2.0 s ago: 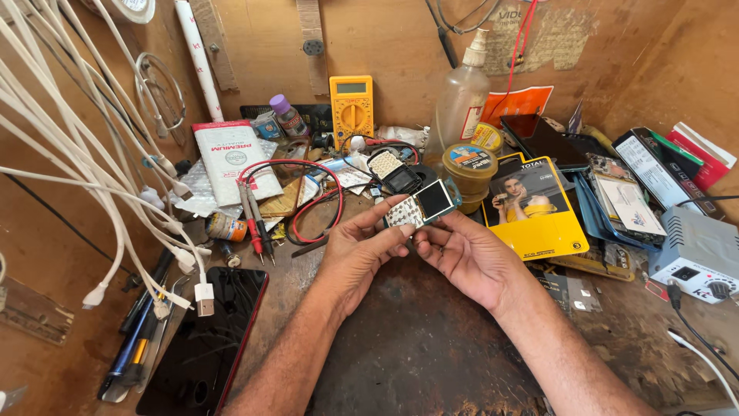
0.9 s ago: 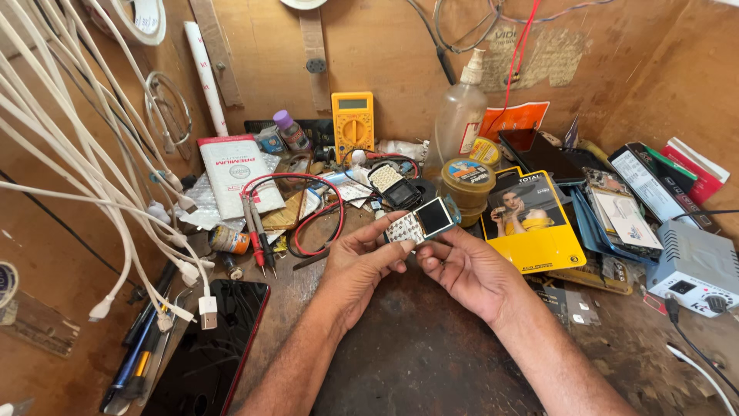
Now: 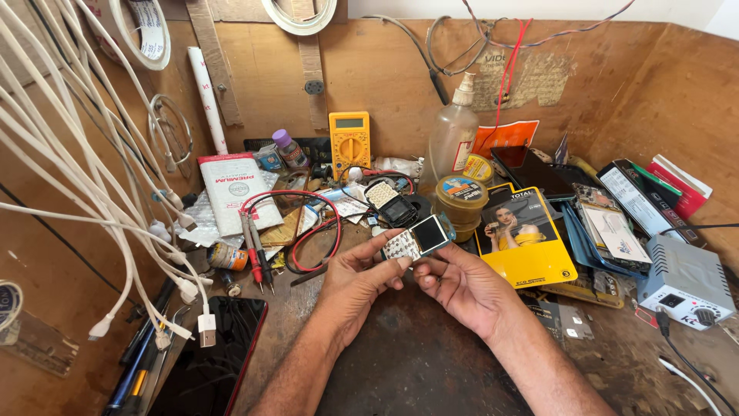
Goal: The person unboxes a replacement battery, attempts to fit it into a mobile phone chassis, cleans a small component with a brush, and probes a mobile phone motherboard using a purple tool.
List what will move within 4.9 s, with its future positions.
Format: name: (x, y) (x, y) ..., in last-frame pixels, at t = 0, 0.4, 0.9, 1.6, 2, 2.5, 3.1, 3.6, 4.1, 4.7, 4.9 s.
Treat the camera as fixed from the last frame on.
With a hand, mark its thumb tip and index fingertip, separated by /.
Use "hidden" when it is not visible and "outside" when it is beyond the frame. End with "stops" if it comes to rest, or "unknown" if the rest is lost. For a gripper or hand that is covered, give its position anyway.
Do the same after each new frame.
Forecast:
teal phone motherboard with screen and keypad: (416, 240) (422, 239) (413, 243) (421, 241) (409, 238) (388, 246) (380, 243) (354, 276) (369, 285) (363, 287) (363, 287)
left hand: (405, 264)/(403, 233) (407, 261)/(403, 230) (437, 272)/(400, 213) (422, 264)/(407, 225) (423, 258)/(405, 221) (405, 260)/(385, 231) (386, 262)/(375, 229) (361, 297)/(349, 263) (379, 301)/(365, 267) (597, 295)/(616, 231) (673, 321)/(706, 261)
right hand: (440, 244)/(425, 248) (441, 244)/(429, 247) (439, 246)/(433, 249) (448, 239)/(427, 240) (448, 233)/(431, 232) (441, 251)/(443, 232) (439, 254)/(446, 240) (397, 267)/(433, 228) (463, 229)/(473, 227) (610, 267)/(624, 252) (706, 303)/(716, 288)

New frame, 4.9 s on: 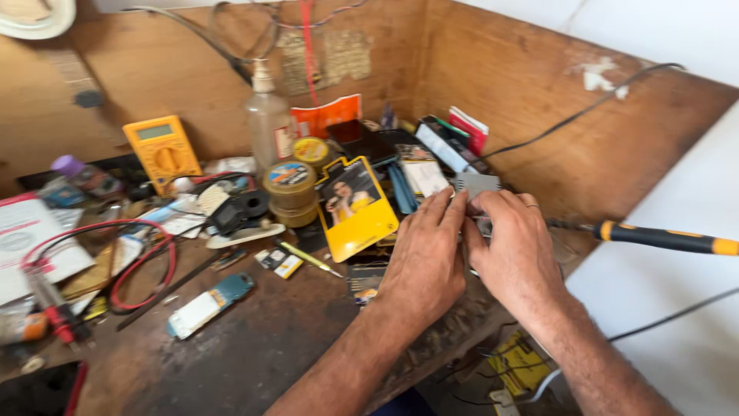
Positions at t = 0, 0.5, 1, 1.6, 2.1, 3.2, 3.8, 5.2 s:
purple corded soldering iron: (532, 235) (530, 223) (528, 222) hidden hidden (542, 228) (549, 239) (547, 240)
left hand: (453, 243)/(460, 190) (464, 235)/(486, 194) (478, 236)/(484, 225) (462, 237)/(464, 222) (468, 241)/(476, 208) (502, 232)/(488, 232) (501, 234)/(494, 233) (494, 248)/(500, 236)
right hand: (471, 222)/(474, 208) (525, 235)/(531, 230) (521, 239)/(523, 232) (506, 236)/(507, 231) (501, 245)/(501, 239) (548, 242)/(556, 241) (542, 247)/(554, 240) (540, 248)/(552, 240)

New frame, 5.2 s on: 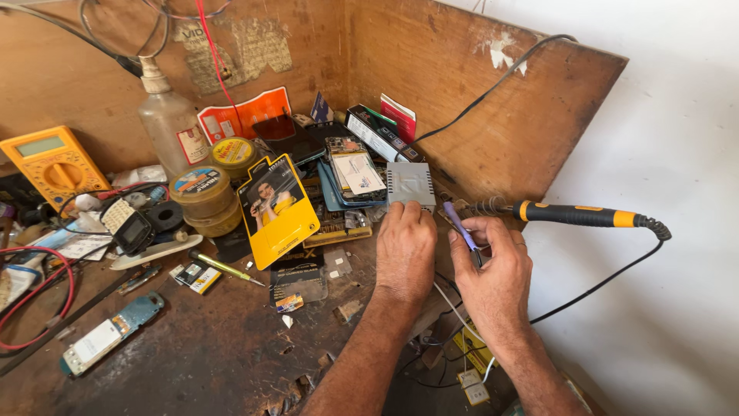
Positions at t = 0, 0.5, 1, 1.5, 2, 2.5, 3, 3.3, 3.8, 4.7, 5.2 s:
purple corded soldering iron: (462, 228) (459, 226) (460, 227) (459, 230) (381, 228) (213, 270) outside outside (40, 275) (148, 251) (201, 277)
left hand: (418, 239)/(421, 227) (424, 232)/(416, 224) (419, 239)/(423, 229) (403, 218)/(399, 220) (330, 252)/(335, 247) (194, 269)/(225, 276) outside outside (12, 274)/(41, 268) (92, 277)/(142, 272) (31, 322)/(36, 305)
right hand: (455, 237)/(466, 228) (456, 237)/(465, 227) (455, 237)/(465, 226) (459, 239)/(467, 229) (396, 247)/(407, 244) (267, 305)/(269, 279) (401, 294)/(404, 278) (418, 251)/(431, 258) (374, 168)/(385, 137) (162, 237)/(136, 236) (179, 274)/(187, 271)

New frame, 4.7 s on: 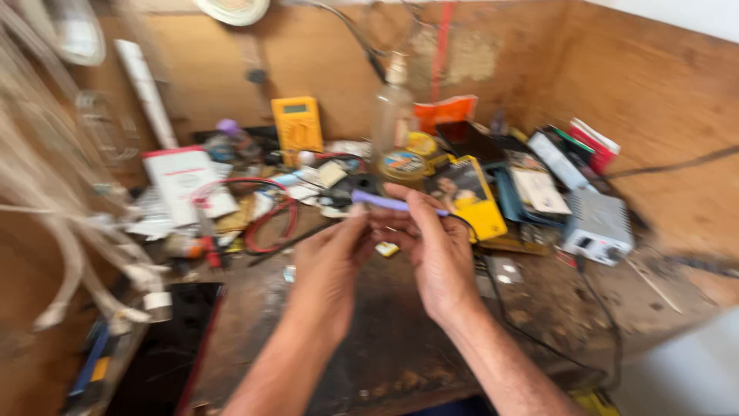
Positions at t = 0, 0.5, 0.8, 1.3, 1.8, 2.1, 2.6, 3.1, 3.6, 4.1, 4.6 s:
teal phone motherboard with screen and keypad: (322, 261) (322, 261) (322, 261) (311, 261) (309, 262) (308, 263) (305, 271) stops
purple corded soldering iron: (395, 203) (418, 236) (392, 237) (401, 244) (389, 251) (392, 246) (490, 218) (704, 269) (690, 263) (660, 271) (645, 266)
left hand: (355, 211)/(378, 219) (301, 230)/(302, 219) (287, 246)/(287, 228) (310, 273)/(293, 238) (305, 269)/(282, 230) (301, 267)/(282, 229) (364, 238)/(343, 195) (612, 232)/(585, 183) (605, 239)/(586, 218) (516, 224)/(511, 200) (427, 176)/(379, 140)
right hand: (417, 196)/(388, 189) (399, 231)/(402, 230) (387, 231)/(372, 223) (387, 239)/(378, 235) (368, 256)/(363, 249) (370, 250)/(368, 245) (458, 219)/(460, 210) (666, 252)/(671, 247) (658, 254)/(665, 251) (628, 267)/(616, 286) (505, 271)/(497, 294)

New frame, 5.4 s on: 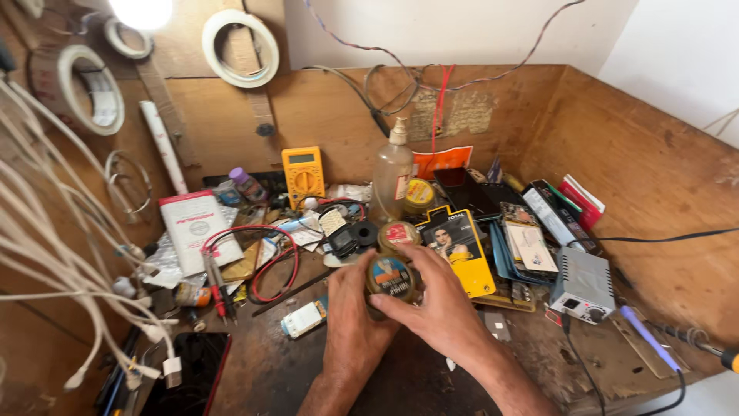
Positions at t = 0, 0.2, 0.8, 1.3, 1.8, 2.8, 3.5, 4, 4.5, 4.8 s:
round amber jar of flux: (389, 289) (382, 298) (369, 290) (368, 288) (355, 286) (355, 289) (347, 292) (254, 331) (242, 352) (242, 352)
round jar lid with blue label: (390, 276) (383, 287) (410, 230) (401, 237) stops
left hand: (393, 307)/(368, 250) (387, 315)/(358, 260) (387, 306)/(344, 262) (387, 305)/(344, 261) (374, 299)/(327, 262) (376, 303)/(327, 267) (371, 303)/(309, 265) (280, 338)/(225, 307) (216, 396)/(213, 374) outside
right hand: (378, 300)/(398, 247) (365, 313)/(377, 260) (389, 247)/(412, 216) (388, 244)/(408, 213) (400, 275)/(399, 269) (403, 300)/(407, 281) (389, 320)/(395, 307) (386, 321)/(390, 313) (369, 334)/(373, 323) (246, 381)/(243, 343)

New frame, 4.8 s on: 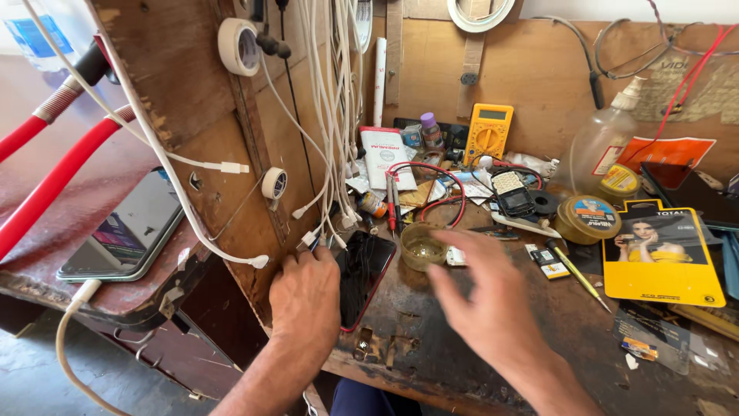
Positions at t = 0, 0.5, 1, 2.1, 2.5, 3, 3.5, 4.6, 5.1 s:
round amber jar of flux: (423, 248) (423, 248) (423, 248) (432, 244) (442, 219) (447, 220) (450, 226) stops
thin black and yellow metal-tipped tool: hidden hidden hidden (509, 237) (489, 254) (482, 239) (473, 237) (490, 247) (480, 249)
left hand: (318, 285)/(318, 263) (324, 291)/(323, 254) (317, 292)/(315, 253) (447, 267)/(415, 208) (450, 239)/(434, 187) (455, 234)/(437, 188) (461, 238)/(443, 194) (461, 249)/(452, 197) (465, 250)/(452, 196)
right hand: (434, 269)/(442, 236) (419, 293)/(422, 266) (418, 310)/(420, 287) (514, 257)/(501, 249) (495, 270)/(501, 254) (468, 234)/(471, 220) (464, 234)/(464, 217) (473, 246)/(472, 233) (465, 246)/(462, 232)

